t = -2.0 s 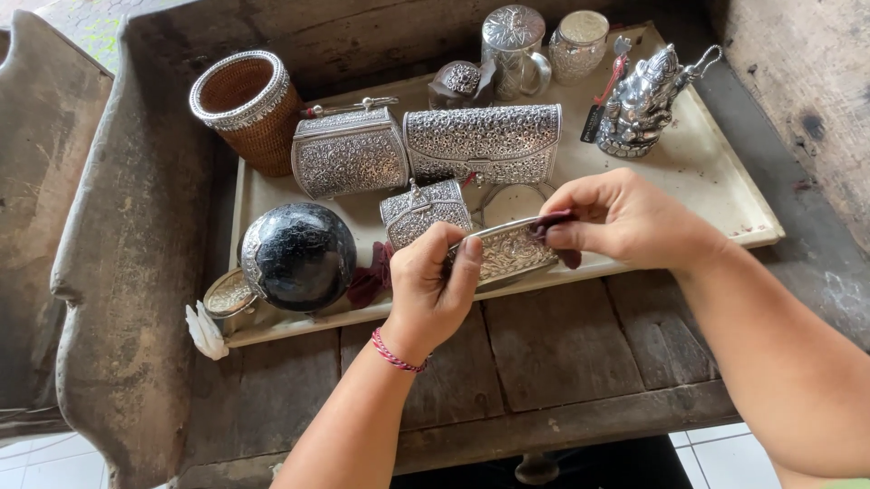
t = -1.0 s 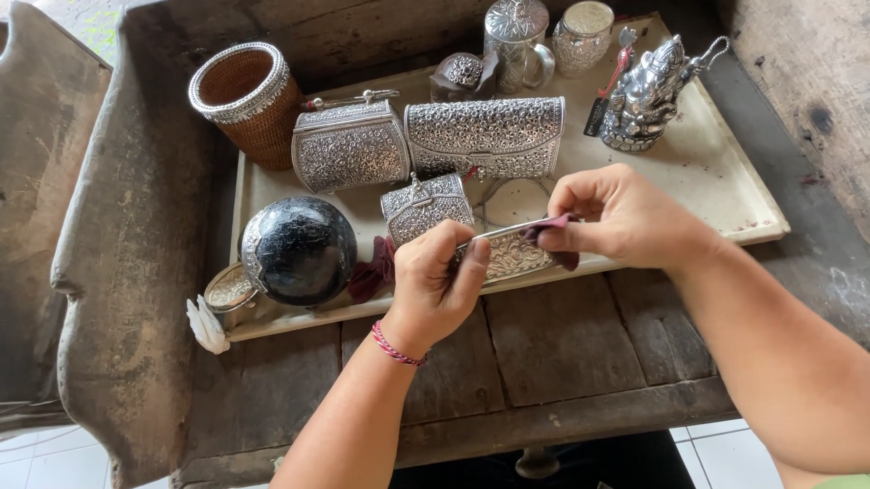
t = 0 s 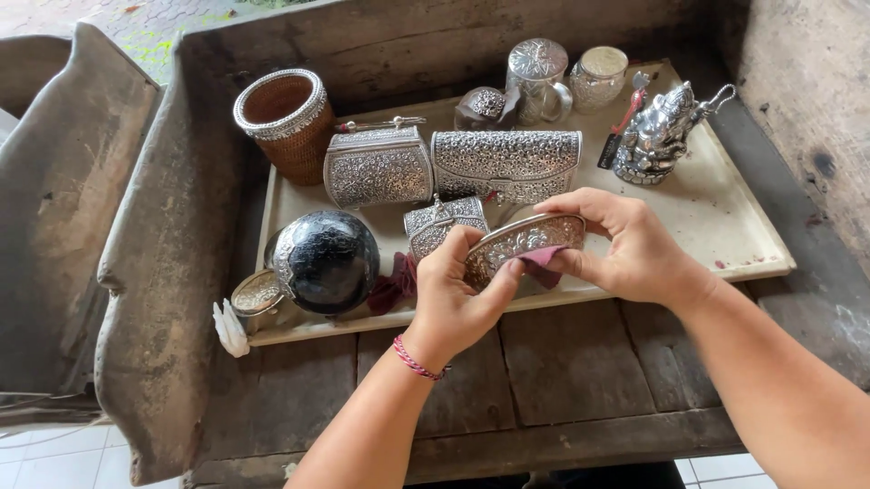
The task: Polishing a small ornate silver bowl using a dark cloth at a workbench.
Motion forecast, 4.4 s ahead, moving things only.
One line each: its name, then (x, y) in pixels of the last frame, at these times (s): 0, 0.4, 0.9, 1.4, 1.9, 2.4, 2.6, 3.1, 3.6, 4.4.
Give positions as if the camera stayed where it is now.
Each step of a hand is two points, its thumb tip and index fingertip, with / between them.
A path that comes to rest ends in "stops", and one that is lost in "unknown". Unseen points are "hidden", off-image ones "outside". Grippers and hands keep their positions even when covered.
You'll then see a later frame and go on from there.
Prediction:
small ornate silver bowl: (523, 249) (531, 255) (529, 251) (531, 257) (530, 262) (532, 261) (530, 271) (531, 274) stops
dark maroon polishing cloth: (544, 264) (545, 265) (558, 251) (554, 249) (546, 256) (549, 261) (568, 269) (554, 263) (562, 260) (565, 272)
left hand: (510, 262)/(494, 254) (508, 266)/(510, 271) (500, 263)/(503, 280) (505, 275)/(499, 278) (510, 281)/(495, 280) (514, 278)/(495, 283) (509, 281)/(487, 286) (521, 295)/(498, 289) (516, 295)/(494, 289) (511, 299)/(489, 290)
right hand: (536, 260)/(538, 216) (544, 260)/(532, 232) (541, 265)/(527, 229) (537, 265)/(546, 244) (531, 270)/(549, 251) (533, 273)/(553, 261) (555, 279)/(546, 258) (542, 273)/(552, 267) (544, 268)/(549, 267) (554, 284)/(561, 269)

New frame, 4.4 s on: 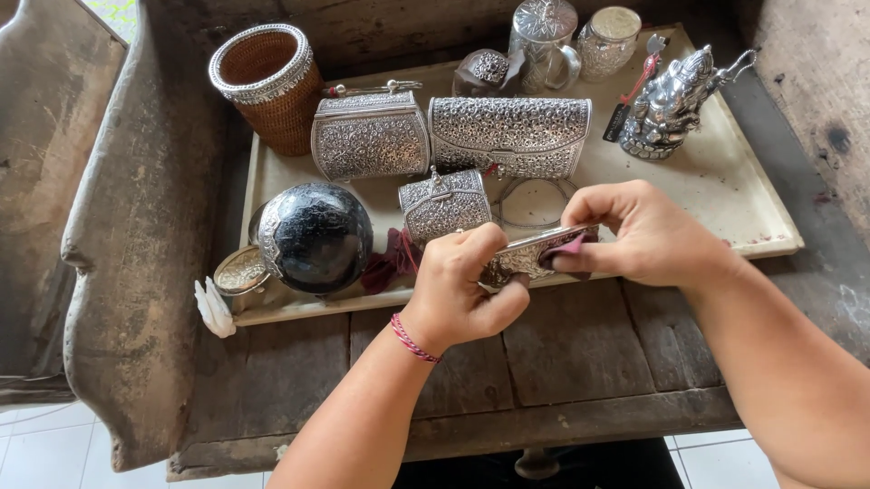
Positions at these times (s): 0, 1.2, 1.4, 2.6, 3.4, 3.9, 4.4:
small ornate silver bowl: (533, 257) (526, 223) (521, 221) (534, 230) (524, 232) (526, 238) (530, 240)
dark maroon polishing cloth: (568, 250) (544, 234) (571, 224) (558, 219) (563, 224) (543, 228) (554, 233)
left hand: (511, 278)/(488, 270) (506, 237)/(485, 239) (503, 228)/(481, 237) (505, 233)/(503, 252) (516, 237)/(487, 253) stops
right hand: (556, 263)/(564, 246) (528, 251)/(533, 196) (556, 236)/(546, 183) (530, 237)/(531, 202) (540, 239)/(538, 221) (527, 246)/(540, 232) (529, 247)/(541, 237)

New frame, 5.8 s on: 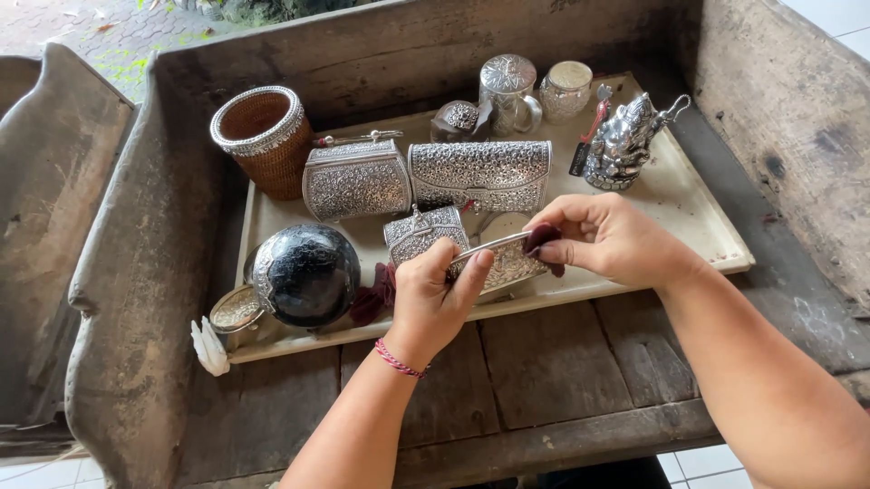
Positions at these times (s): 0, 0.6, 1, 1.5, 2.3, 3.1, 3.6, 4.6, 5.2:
dark maroon polishing cloth: (544, 242) (545, 245) (532, 250) (516, 261) (541, 242) (526, 252) (513, 264) (518, 260) (538, 261)
left hand: (480, 253)/(455, 279) (480, 253)/(455, 281) (481, 252)/(457, 278) (480, 252)/(459, 276) (477, 253)/(462, 280) (481, 258)/(465, 280) (472, 256)/(463, 272) (492, 260)/(464, 282) (512, 275)/(472, 292)
right hand: (532, 254)/(523, 236) (535, 262)/(523, 232) (521, 271)/(512, 235) (503, 278)/(506, 237) (525, 259)/(518, 235) (520, 271)/(522, 246) (501, 277)/(516, 236) (499, 283)/(499, 250) (518, 280)/(517, 263)

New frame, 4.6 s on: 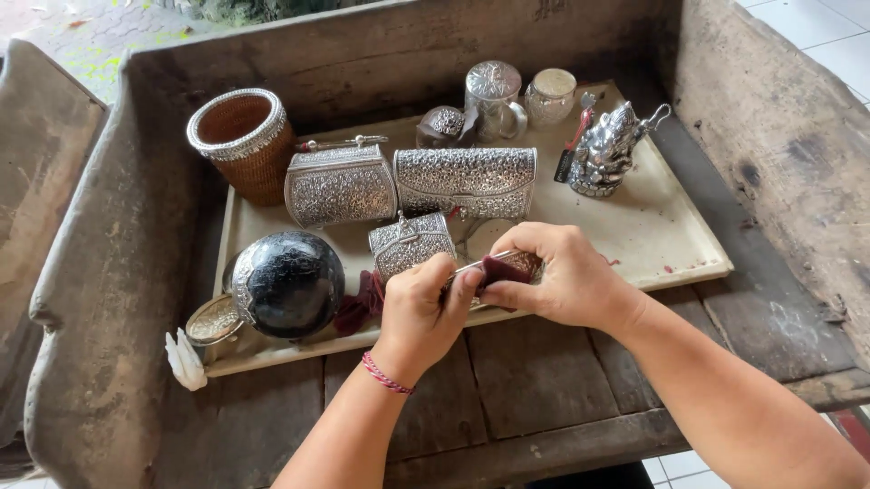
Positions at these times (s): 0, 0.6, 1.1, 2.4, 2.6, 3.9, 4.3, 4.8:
small ornate silver bowl: (495, 272) (498, 282) (491, 267) (492, 289) (496, 287) (494, 298) (494, 293) (495, 290)
dark maroon polishing cloth: (504, 273) (523, 275) (506, 266) (539, 262) (554, 262) (506, 267) (532, 263) (547, 266)
left hand: (478, 274)/(450, 295) (499, 288)/(458, 305) (466, 260)/(446, 293) (462, 260)/(454, 301) (457, 261)/(451, 300) (467, 266)/(452, 304) stops
right hand: (485, 296)/(485, 263) (504, 293)/(503, 276) (498, 286)/(506, 252) (525, 276)/(532, 273) (542, 277)/(537, 268) (500, 281)/(519, 282) (519, 281)/(534, 277) (534, 283)/(523, 273)

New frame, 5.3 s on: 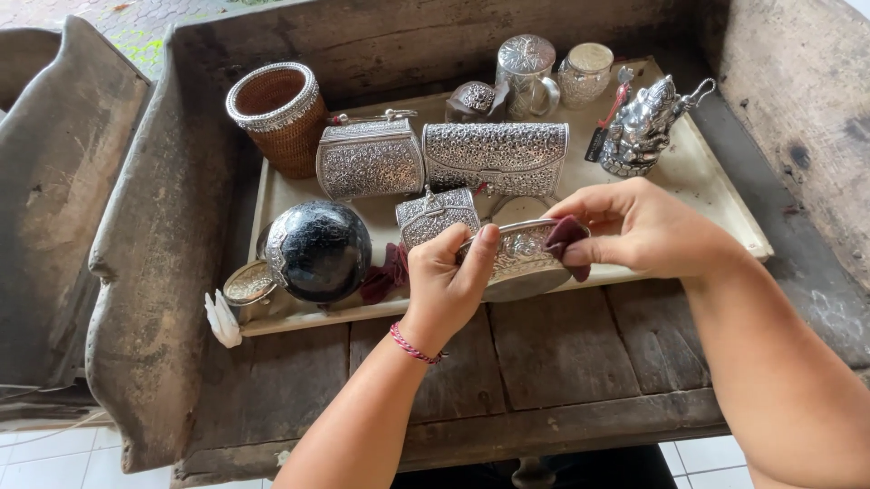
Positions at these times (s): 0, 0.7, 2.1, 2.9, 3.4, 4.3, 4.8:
dark maroon polishing cloth: (568, 242) (547, 230) (563, 229) (588, 214) (545, 251) (581, 247) (576, 253)
left hand: (488, 229)/(474, 272) (488, 228)/(477, 270) (491, 231)/(476, 272) (461, 227)/(472, 250) (511, 252)/(505, 290) (494, 241)/(483, 285) (486, 238)/(477, 283)
right hand: (557, 266)/(537, 232) (539, 249)/(548, 243) (546, 251)/(544, 235) (579, 220)/(572, 213) (523, 275)/(549, 278) (558, 265)/(559, 260) (550, 272)/(554, 258)

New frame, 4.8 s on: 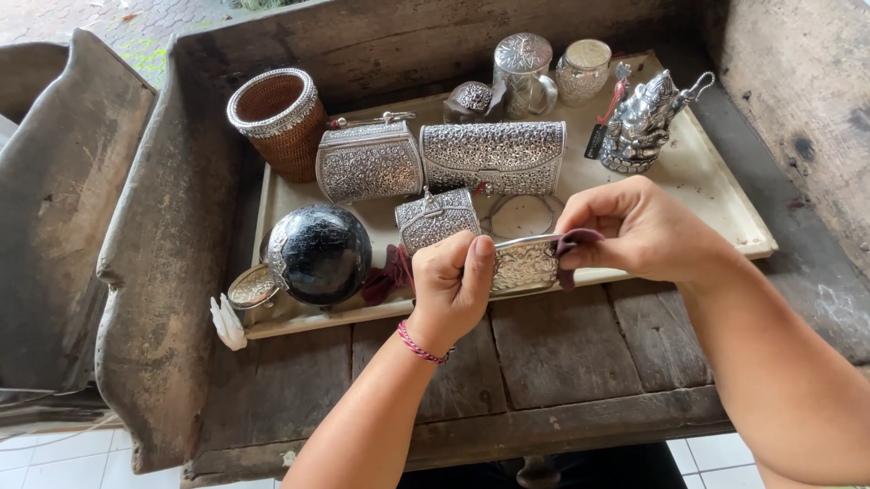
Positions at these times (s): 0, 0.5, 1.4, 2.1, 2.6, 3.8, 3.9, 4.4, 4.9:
small ornate silver bowl: (518, 266) (515, 261) (520, 265) (520, 267) (519, 266) (504, 244) (505, 242) (516, 246) (526, 256)
dark maroon polishing cloth: (574, 250) (572, 248) (571, 243) (557, 245) (560, 244) (537, 224) (549, 218) (561, 222) (583, 226)
left hand: (484, 237)/(476, 282) (476, 233)/(473, 279) (488, 237)/(478, 284) (487, 240)/(477, 284) (487, 238)/(477, 282) (465, 218)/(469, 268) (462, 216)/(467, 266) (476, 221)/(475, 271) (494, 231)/(485, 277)
right hand: (548, 270)/(551, 255) (554, 267)/(546, 235) (556, 269)/(552, 254) (536, 269)/(548, 263) (549, 261)/(551, 260) (533, 247)/(528, 203) (545, 241)/(539, 198) (555, 249)/(542, 211) (566, 246)/(557, 236)

